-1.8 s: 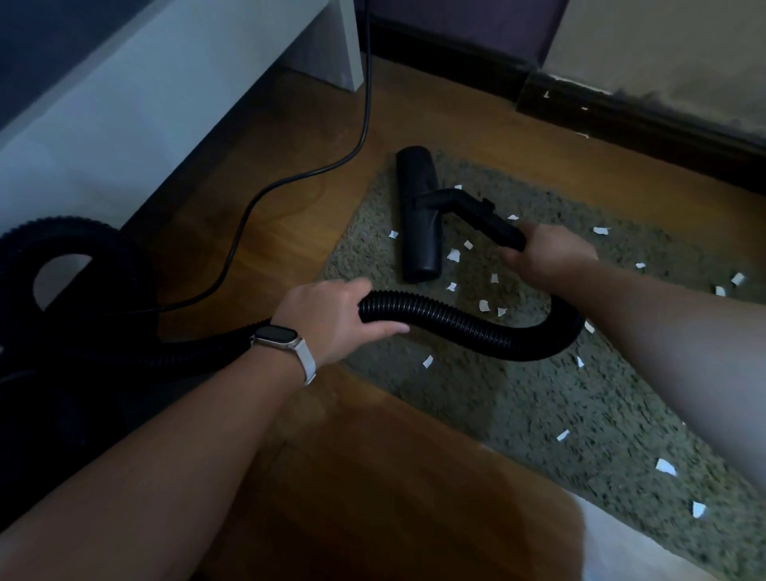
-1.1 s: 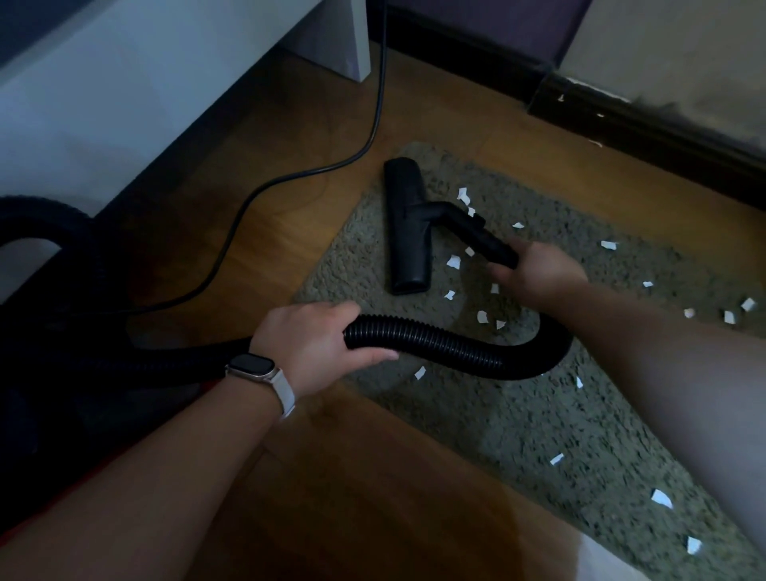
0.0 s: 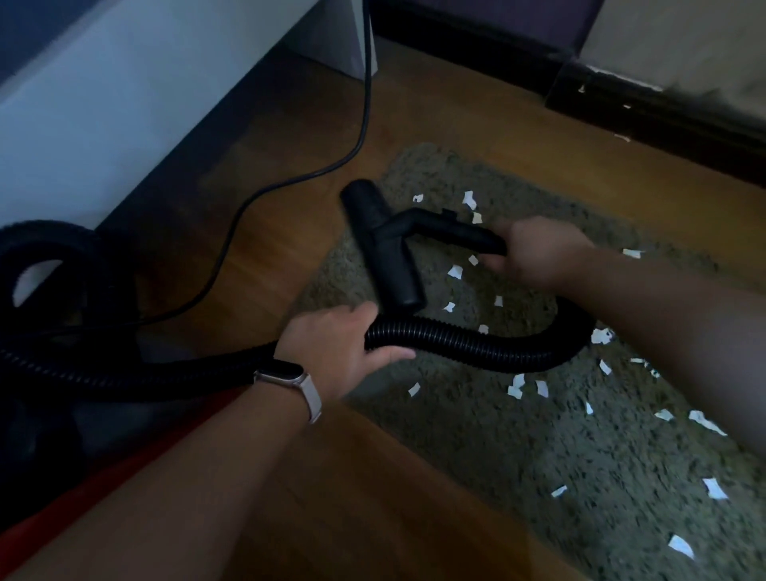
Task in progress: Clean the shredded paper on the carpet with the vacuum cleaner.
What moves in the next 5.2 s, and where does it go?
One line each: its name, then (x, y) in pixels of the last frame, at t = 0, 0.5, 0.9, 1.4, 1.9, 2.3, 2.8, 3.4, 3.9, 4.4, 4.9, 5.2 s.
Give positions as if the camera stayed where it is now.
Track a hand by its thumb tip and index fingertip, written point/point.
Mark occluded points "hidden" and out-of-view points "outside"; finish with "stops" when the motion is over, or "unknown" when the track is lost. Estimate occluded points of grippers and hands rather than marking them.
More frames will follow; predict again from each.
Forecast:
black vacuum hose with floor nozzle: (464, 346) (483, 334) (469, 341) (476, 346) (471, 368) (480, 362) (484, 361) (527, 351) (525, 358) (525, 370) (516, 341) (512, 346)
left hand: (414, 348)/(366, 334) (430, 345)/(381, 326) (417, 352)/(367, 331) (426, 357)/(379, 331) (419, 388)/(381, 347) (428, 379)/(382, 351) (429, 377)/(386, 341) (472, 358)/(417, 332) (473, 367)/(421, 338) (474, 378)/(422, 346) (469, 354)/(413, 329) (463, 358)/(412, 332)
right hand: (483, 251)/(493, 238) (524, 223)/(536, 214) (507, 237)/(519, 234) (510, 246)/(518, 236) (487, 270)/(496, 261) (518, 258)/(528, 255) (520, 256)/(531, 253) (577, 258)/(586, 256) (575, 268)/(583, 269) (563, 277)/(571, 277) (572, 240)/(584, 241) (553, 241)/(567, 240)

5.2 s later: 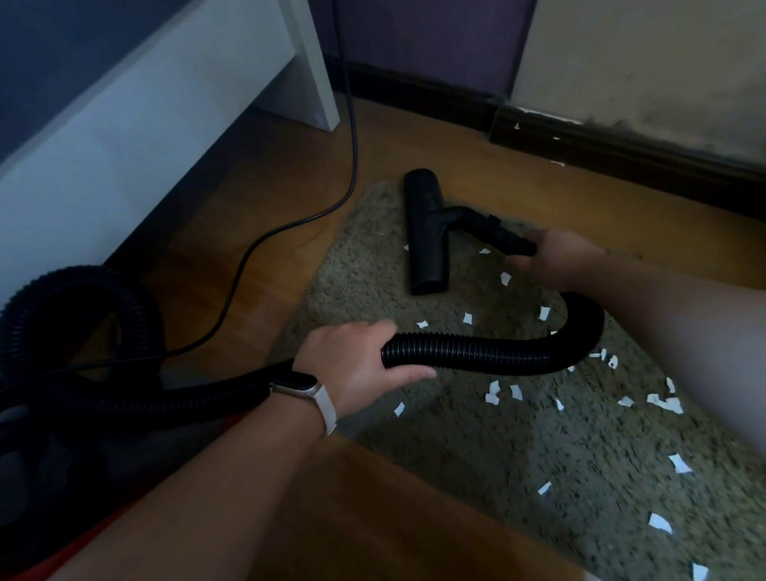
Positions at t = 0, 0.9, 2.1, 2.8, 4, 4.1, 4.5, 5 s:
black vacuum hose with floor nozzle: (481, 355) (487, 351) (489, 349) (492, 364) (489, 353) (481, 359) (502, 356) (540, 377)
left hand: (434, 367)/(389, 350) (437, 369)/(392, 351) (442, 363)/(397, 347) (443, 376)/(400, 360) (443, 367)/(399, 352) (437, 370)/(394, 355) (454, 368)/(410, 353) (485, 385)/(434, 366)
right hand: (508, 257)/(520, 255) (525, 248)/(535, 246) (523, 252)/(533, 249) (516, 268)/(522, 260) (520, 246)/(528, 234) (500, 253)/(510, 244) (540, 260)/(547, 252) (577, 275)/(584, 269)

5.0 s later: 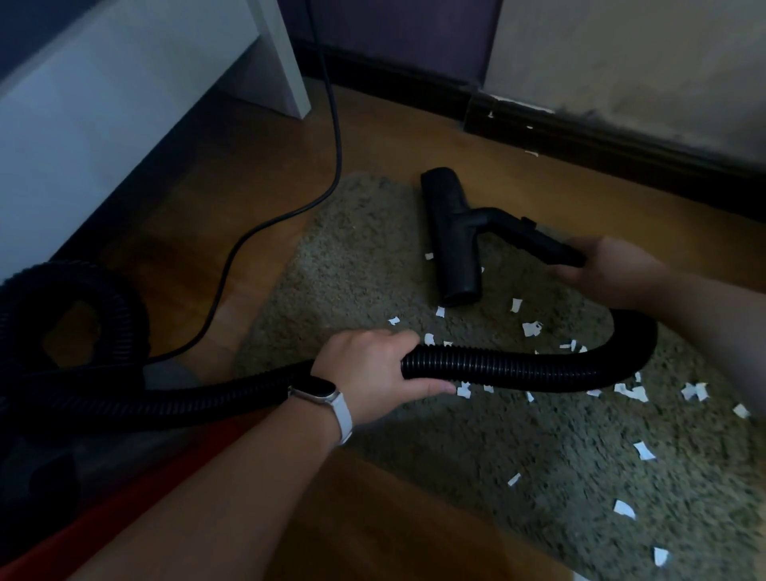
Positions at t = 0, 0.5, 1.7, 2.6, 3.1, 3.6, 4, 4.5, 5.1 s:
black vacuum hose with floor nozzle: (509, 370) (512, 393) (492, 360) (482, 362) (498, 348) (495, 359) (489, 367) (498, 361) (506, 361)
left hand: (452, 381)/(403, 362) (464, 400)/(417, 370) (451, 372)/(404, 356) (439, 374)/(396, 356) (455, 358)/(410, 343) (455, 368)/(412, 350) (457, 375)/(415, 352) (471, 371)/(427, 348) (481, 372)/(437, 347)
right hand: (548, 267)/(555, 260) (551, 299)/(556, 291) (512, 262)/(519, 255) (485, 251)/(493, 236) (530, 241)/(538, 231) (543, 267)/(542, 238) (538, 285)/(538, 245) (541, 273)/(533, 239) (544, 273)/(534, 247)

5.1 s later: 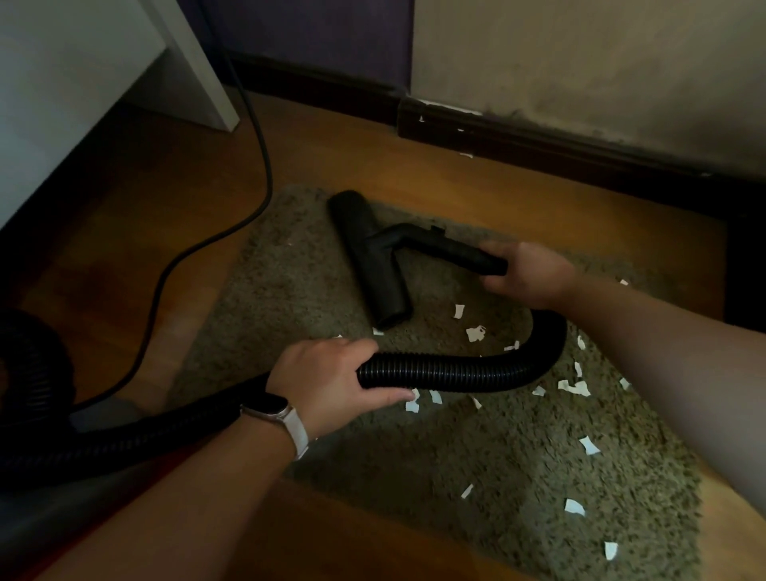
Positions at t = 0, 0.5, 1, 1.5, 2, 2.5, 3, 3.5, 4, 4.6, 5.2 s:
black vacuum hose with floor nozzle: (448, 373) (455, 365) (446, 387) (438, 384) (408, 352) (408, 357) (419, 362) (417, 426) (396, 529) (400, 498) (353, 566)
left hand: (413, 392)/(375, 367) (416, 386)/(378, 360) (408, 407)/(373, 379) (393, 408)/(356, 379) (363, 378)/(330, 358) (364, 379)/(333, 358) (374, 386)/(340, 365) (356, 470)/(323, 424) (304, 580)/(259, 504) (301, 551)/(256, 491) outside/(216, 515)
right hand: (483, 277)/(472, 251) (506, 270)/(498, 244) (485, 290)/(473, 267) (486, 271)/(475, 247) (443, 245)/(440, 227) (440, 255)/(431, 230) (452, 260)/(443, 236) (443, 310)/(425, 289) (433, 391)/(410, 347) (459, 391)/(439, 354) (436, 442)/(451, 432)

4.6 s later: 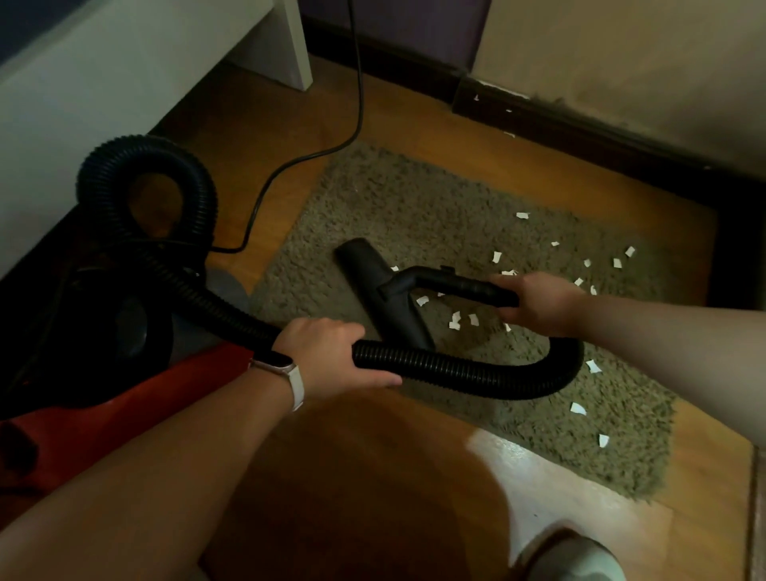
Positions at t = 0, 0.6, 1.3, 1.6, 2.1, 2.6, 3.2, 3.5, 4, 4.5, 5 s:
black vacuum hose with floor nozzle: (455, 373) (423, 407) (431, 384) (434, 390) (433, 393) (443, 391) (443, 390) (436, 402) (447, 405) (428, 399) (456, 391)
left hand: (398, 378)/(350, 353) (380, 394)/(335, 351) (409, 356)/(360, 322) (414, 362)/(364, 328) (412, 362)/(367, 325) (422, 360)/(378, 323) (409, 360)/(373, 328) (409, 371)/(374, 333) (414, 374)/(383, 338) (395, 368)/(364, 334) (416, 364)/(382, 329)
right hand: (499, 308)/(483, 282) (477, 347)/(488, 342) (470, 344)/(478, 332) (475, 354)/(486, 343) (466, 351)/(477, 333) (486, 351)/(497, 335) (500, 350)/(509, 335) (471, 350)/(482, 325) (512, 363)/(524, 345) (472, 344)/(479, 318) (523, 341)/(532, 322)

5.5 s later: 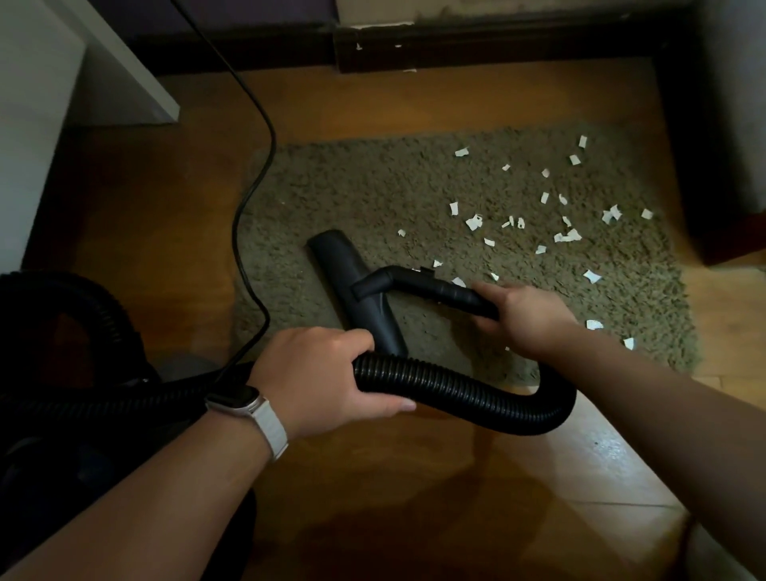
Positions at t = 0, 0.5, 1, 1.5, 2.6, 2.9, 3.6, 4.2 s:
black vacuum hose with floor nozzle: (457, 394) (464, 395) (469, 400) (461, 405) (511, 418) (506, 411) (512, 400) (505, 388)
left hand: (416, 402)/(363, 368) (428, 404)/(376, 367) (428, 407)/(377, 370) (420, 410)/(374, 373) (474, 432)/(410, 385) (475, 418)/(414, 377) (478, 409)/(420, 376) (473, 406)/(414, 372)
right hand: (475, 314)/(471, 281) (499, 321)/(501, 297) (521, 312)/(523, 283) (499, 318)/(499, 289) (576, 328)/(580, 303) (566, 321)/(571, 295) (597, 317)/(608, 300) (593, 298)/(600, 281)

